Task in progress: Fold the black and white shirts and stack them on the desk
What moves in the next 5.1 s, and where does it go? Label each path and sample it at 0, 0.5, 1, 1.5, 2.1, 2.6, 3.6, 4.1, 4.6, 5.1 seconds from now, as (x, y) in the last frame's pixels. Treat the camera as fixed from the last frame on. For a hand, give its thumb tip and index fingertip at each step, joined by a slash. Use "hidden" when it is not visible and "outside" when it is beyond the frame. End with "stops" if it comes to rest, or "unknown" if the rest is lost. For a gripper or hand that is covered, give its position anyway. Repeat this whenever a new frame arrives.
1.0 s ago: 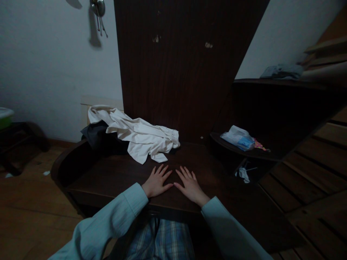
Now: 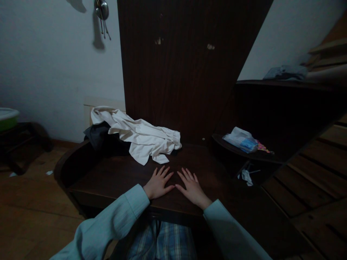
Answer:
white shirt: (142, 136) (142, 136) (142, 136) (142, 136) (142, 136) (142, 136) (139, 135) (139, 137) (148, 152) (170, 157)
left hand: (175, 188)/(174, 174) (175, 188)/(174, 174) (175, 188)/(174, 174) (173, 182)/(173, 173) (149, 149)/(150, 147) (146, 146)/(145, 144) (147, 146)/(147, 146) (153, 152)/(153, 148) (162, 159)/(165, 156) (151, 150)/(149, 147)

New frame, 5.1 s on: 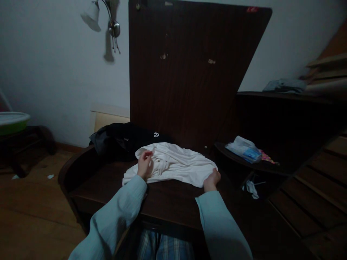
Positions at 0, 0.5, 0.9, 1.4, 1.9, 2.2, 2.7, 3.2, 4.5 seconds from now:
white shirt: (172, 164) (171, 163) (176, 187) (177, 195) (176, 196) (176, 201) (177, 201) (169, 197) (170, 210)
left hand: (153, 156)/(152, 153) (165, 167)/(162, 157) (172, 213)/(170, 201) (161, 165)/(159, 166) (171, 158)/(175, 163) (174, 166)/(177, 165) (167, 168)/(168, 167) (149, 156)/(149, 156) (177, 171)/(176, 164)
right hand: (214, 167)/(212, 167) (200, 167)/(203, 164) (197, 168)/(198, 166) (202, 169)/(202, 167) (199, 168)/(199, 166) (205, 163)/(195, 166) (205, 166)/(205, 170) (229, 168)/(227, 171) unknown

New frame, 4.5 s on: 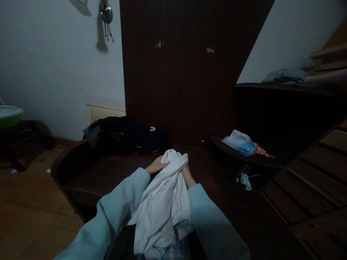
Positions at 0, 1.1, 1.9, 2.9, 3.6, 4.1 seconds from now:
white shirt: (164, 202) (177, 192) (183, 187) (170, 196) (172, 200) (167, 197)
left hand: (172, 165)/(172, 159) (155, 172)/(151, 174) (134, 165)/(136, 161) (135, 146)/(132, 137) (133, 183)/(134, 171) (126, 175)/(124, 167)

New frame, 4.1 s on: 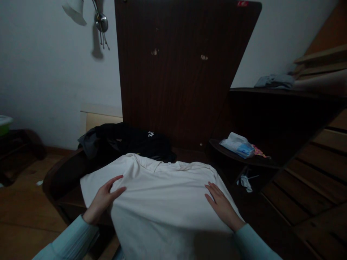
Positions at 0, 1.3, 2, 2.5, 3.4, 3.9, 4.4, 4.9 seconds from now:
white shirt: (168, 206) (165, 216) (166, 212) (168, 218) (163, 214) (164, 215) stops
left hand: (124, 186)/(122, 176) (145, 186)/(147, 189) (155, 179)/(155, 179) (162, 195)/(163, 180) (108, 175)/(105, 172) (101, 167)/(95, 169) (108, 152)/(107, 149) (125, 181)/(128, 178)
right hand: (207, 196)/(204, 188) (192, 189)/(187, 191) (185, 189)/(185, 179) (173, 188)/(170, 181) unknown

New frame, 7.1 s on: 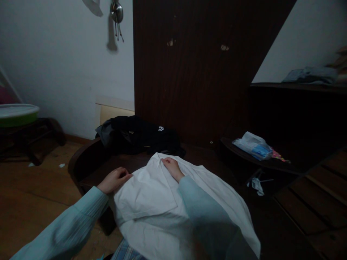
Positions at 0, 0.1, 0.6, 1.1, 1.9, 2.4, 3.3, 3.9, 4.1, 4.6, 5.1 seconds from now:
left hand: (132, 175)/(128, 179) (134, 175)/(129, 180) (131, 175)/(127, 179) (137, 177)/(132, 176) (151, 159)/(146, 160) (157, 156)/(153, 158) (142, 169)/(134, 173) (131, 176)/(126, 179) (125, 183)/(125, 179) (124, 185)/(124, 179) (125, 188)/(123, 179)
right hand: (163, 160)/(162, 163) (159, 159)/(158, 162) (161, 160)/(160, 162) (165, 183)/(169, 185) (167, 196)/(171, 194) (167, 195)/(171, 195) (167, 187)/(173, 194) (168, 189)/(175, 195) (168, 189)/(175, 195) (170, 190)/(177, 195) (171, 190)/(178, 194)

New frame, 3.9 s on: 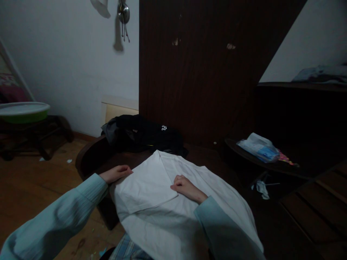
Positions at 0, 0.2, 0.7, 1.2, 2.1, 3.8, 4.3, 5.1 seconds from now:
white shirt: (178, 207) (178, 206) (178, 207) (179, 209) (178, 208) (166, 189) (163, 188) (171, 193)
left hand: (134, 173)/(129, 176) (128, 179)/(128, 176) (127, 181)/(127, 176) (128, 184)/(126, 176) (135, 176)/(131, 175) (131, 160)/(128, 162) (145, 162)/(147, 157) (155, 172)/(156, 165)
right hand: (170, 187)/(177, 194) (170, 188)/(177, 194) (171, 188)/(178, 194) (172, 189)/(180, 193) (172, 190)/(174, 187) (160, 129)/(161, 127) (182, 141)/(181, 140) (215, 166)/(213, 163)

